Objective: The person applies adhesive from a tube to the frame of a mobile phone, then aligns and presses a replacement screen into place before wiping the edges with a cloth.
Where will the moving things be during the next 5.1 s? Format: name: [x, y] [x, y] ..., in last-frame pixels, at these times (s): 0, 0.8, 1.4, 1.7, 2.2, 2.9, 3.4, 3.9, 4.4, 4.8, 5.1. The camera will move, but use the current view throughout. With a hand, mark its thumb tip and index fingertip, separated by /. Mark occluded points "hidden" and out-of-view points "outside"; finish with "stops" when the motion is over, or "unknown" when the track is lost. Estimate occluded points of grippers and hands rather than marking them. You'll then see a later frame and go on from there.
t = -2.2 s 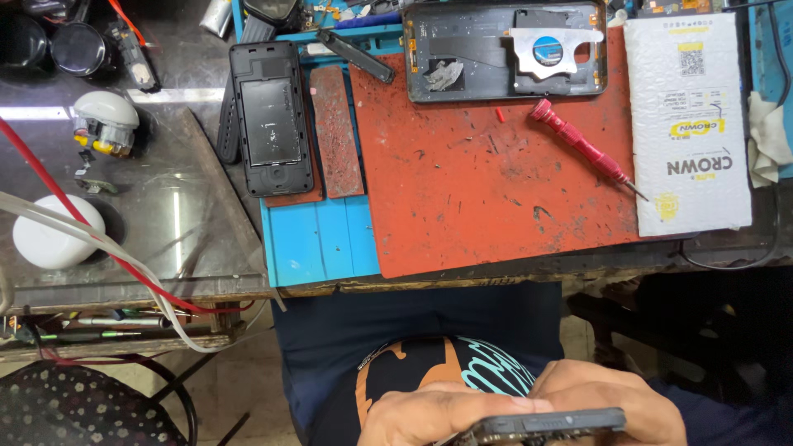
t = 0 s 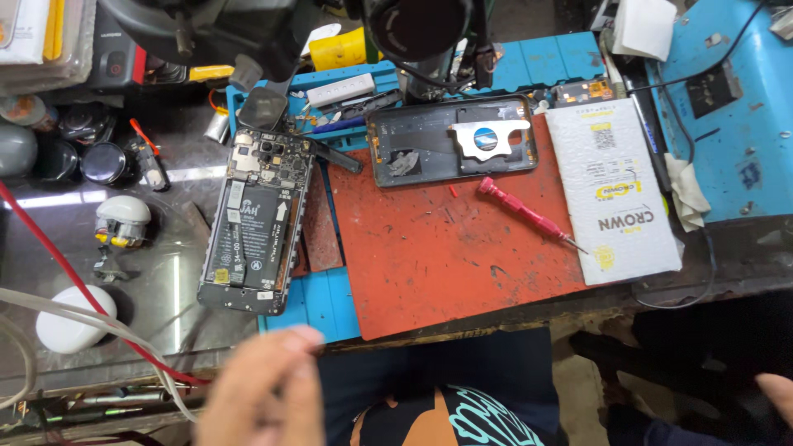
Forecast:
light blue smartphone body: hidden [779, 437] [778, 413] [710, 372] [508, 370] [491, 388] [488, 375] [493, 381] [455, 391] [423, 399] [419, 405]
phone back cover, blue outside and dark inside: hidden hidden hidden hidden hidden [496, 388] [493, 375] [498, 381] [459, 391] [425, 397] [421, 402]
red rubber band: hidden hidden hidden [690, 381] [496, 393] [482, 427] [474, 436] [475, 425] [475, 417] [448, 437] [437, 430]
left hand: [304, 352]/[298, 338] [433, 389]/[434, 377] [443, 382]/[451, 369] [475, 409]/[484, 373] outside/[460, 325] [452, 421]/[515, 389] [479, 433]/[504, 379] [477, 418]/[505, 389] [486, 435]/[475, 381] [442, 404]/[425, 345] [422, 408]/[424, 348]
right hand: [731, 368]/[753, 334] [756, 414]/[773, 340] [745, 417]/[745, 380] [702, 365]/[709, 334] [565, 365]/[530, 309] [506, 436]/[512, 412] [481, 427]/[497, 415] [489, 445]/[510, 438] outside outside outside

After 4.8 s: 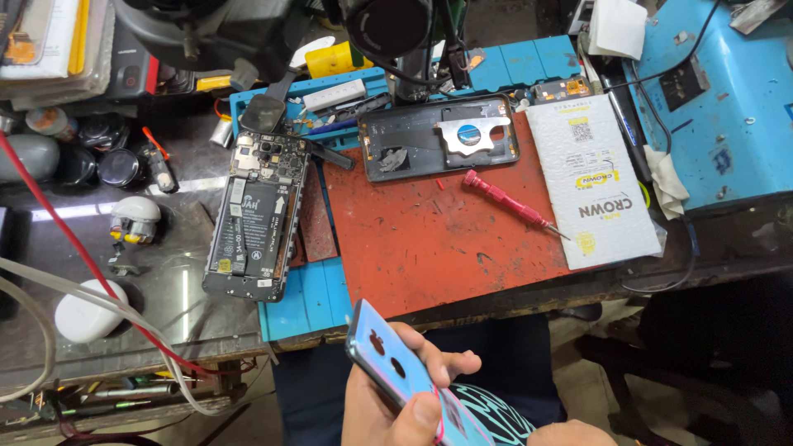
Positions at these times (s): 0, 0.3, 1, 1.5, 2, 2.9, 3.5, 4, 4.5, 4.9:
light blue smartphone body: [411, 378] [407, 381] [366, 365] [445, 380] [515, 426] [393, 403] [393, 408] [369, 428] [413, 313] [444, 279]
phone back cover, blue outside and dark inside: [415, 378] [410, 381] [368, 365] [447, 381] [515, 427] [391, 404] [391, 409] [368, 428] [412, 312] [443, 277]
red rubber band: [441, 421] [430, 415] [539, 382] [653, 156] [631, 151] hidden hidden hidden hidden hidden
white CROWN foam sleeve: [592, 181] [592, 181] [592, 181] [592, 181] [592, 181] [635, 158] [643, 149] [477, 316] [475, 244] [476, 251]
black replacement screen with orange flex cable: [560, 90] [560, 90] [560, 90] [560, 90] [560, 90] [567, 75] [597, 136] stops
left hand: [427, 379]/[416, 333] [409, 382]/[414, 335] [365, 384]/[398, 319] [435, 371]/[487, 362] outside/[513, 436] outside/[382, 402] outside/[380, 409] outside/[336, 432] [398, 325]/[402, 290] [437, 280]/[449, 242]
right hand: outside outside [545, 380]/[550, 376] [686, 200]/[700, 178] outside/[480, 400] [680, 169]/[705, 137] [684, 170]/[698, 145] [564, 344]/[549, 326] [479, 320]/[480, 284] [492, 302]/[520, 288]

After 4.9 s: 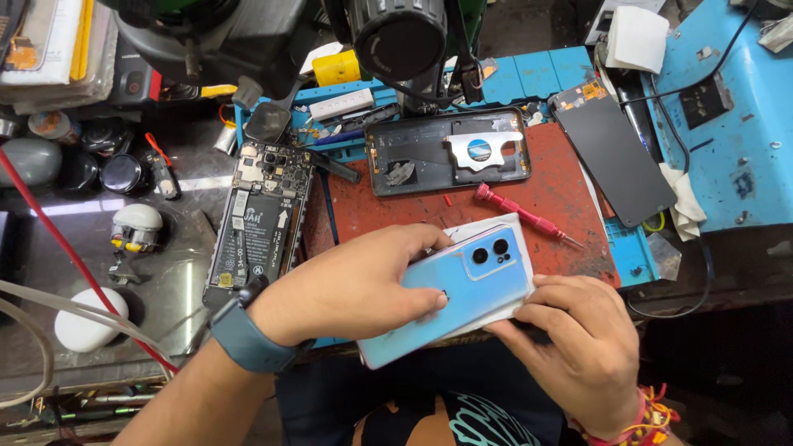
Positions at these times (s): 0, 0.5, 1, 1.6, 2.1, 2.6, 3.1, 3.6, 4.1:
light blue smartphone body: [444, 295] [464, 274] [464, 273] [438, 288] stops
phone back cover, blue outside and dark inside: [444, 295] [468, 272] [468, 273] [443, 267] [640, 136] [588, 136] stops
white CROWN foam sleeve: [477, 266] [467, 270] [443, 281] stops
left hand: [438, 300]/[451, 259] [443, 316]/[442, 235] [446, 336]/[444, 252] [410, 380]/[400, 263] [256, 423]/[247, 403] outside [361, 422]/[340, 431] unknown
right hand: [492, 321]/[521, 309] [485, 325]/[513, 311] [502, 333]/[521, 297] [517, 258]/[510, 231] [689, 203]/[682, 185] [662, 205]/[673, 177] [617, 354]/[612, 350] [670, 195]/[657, 215] outside

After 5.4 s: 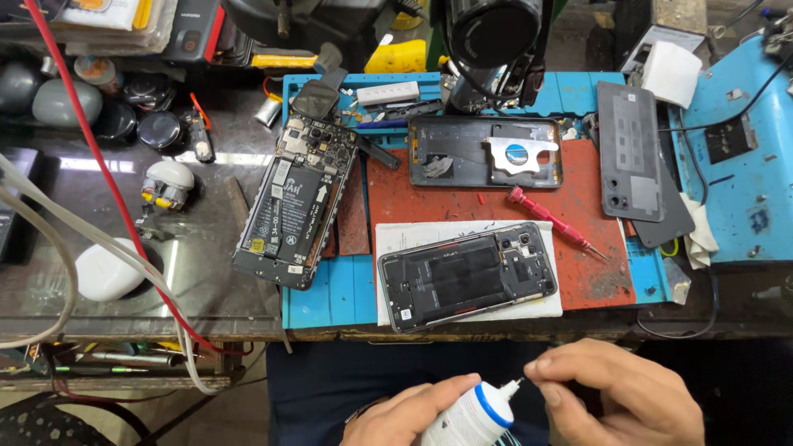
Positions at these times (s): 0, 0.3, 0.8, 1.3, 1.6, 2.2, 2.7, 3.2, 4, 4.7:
blue and white adhesive tube: [468, 419] [478, 420] [474, 417] [475, 429] [474, 429] [456, 433] [496, 412] [495, 438] [464, 311] [450, 312]
left hand: [455, 425]/[471, 375] [450, 429]/[470, 387] [446, 427]/[455, 381] [439, 439]/[466, 398] [434, 439]/[460, 398] [433, 442]/[449, 407] [462, 436]/[473, 428] outside/[491, 437] [407, 351]/[352, 265] [403, 346]/[334, 256]
right hand: [546, 384]/[550, 359] [531, 381]/[537, 374] [526, 379]/[528, 373] [532, 411]/[536, 401] [568, 396]/[572, 387] [536, 423]/[556, 426] [542, 416]/[490, 421] [496, 444]/[476, 419] [498, 308]/[488, 283] [496, 305]/[470, 289]

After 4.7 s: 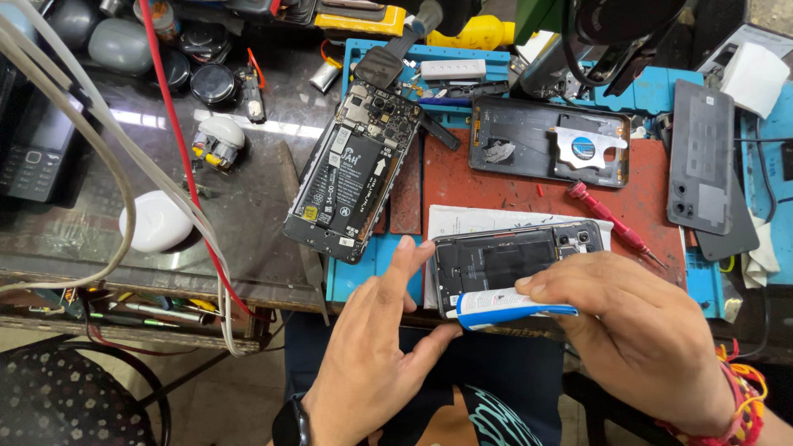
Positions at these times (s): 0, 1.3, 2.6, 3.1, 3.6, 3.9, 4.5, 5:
blue and white adhesive tube: [511, 307] [491, 283] [478, 237] [476, 225] [493, 219] [514, 218] [568, 212] [616, 208]
left hand: [451, 336]/[398, 236] [448, 334]/[386, 232] [446, 332]/[373, 226] stops
right hand: [560, 306]/[540, 286] [554, 274]/[517, 257] [535, 227]/[501, 209] [530, 211]/[503, 196] [547, 205]/[521, 190] [564, 202]/[539, 191] [616, 212]/[603, 188] [664, 202]/[656, 180]

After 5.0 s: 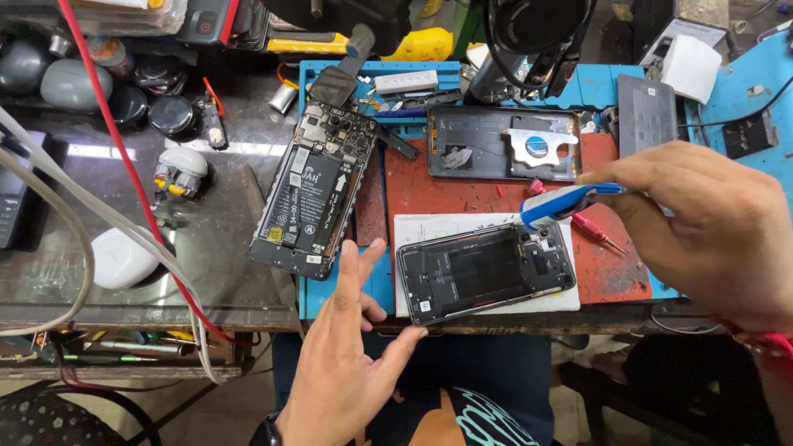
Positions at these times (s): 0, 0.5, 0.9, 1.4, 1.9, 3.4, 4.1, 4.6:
blue and white adhesive tube: [565, 202] [604, 199] [619, 208] [627, 237] [637, 267] [486, 322] [474, 304] [463, 285]
right hand: [608, 192]/[597, 172] [647, 191]/[630, 173] [663, 202]/[650, 181] [675, 232]/[665, 214] [695, 260]/[676, 246] [512, 316]/[519, 305] [505, 292]/[503, 279] [497, 269]/[489, 256]

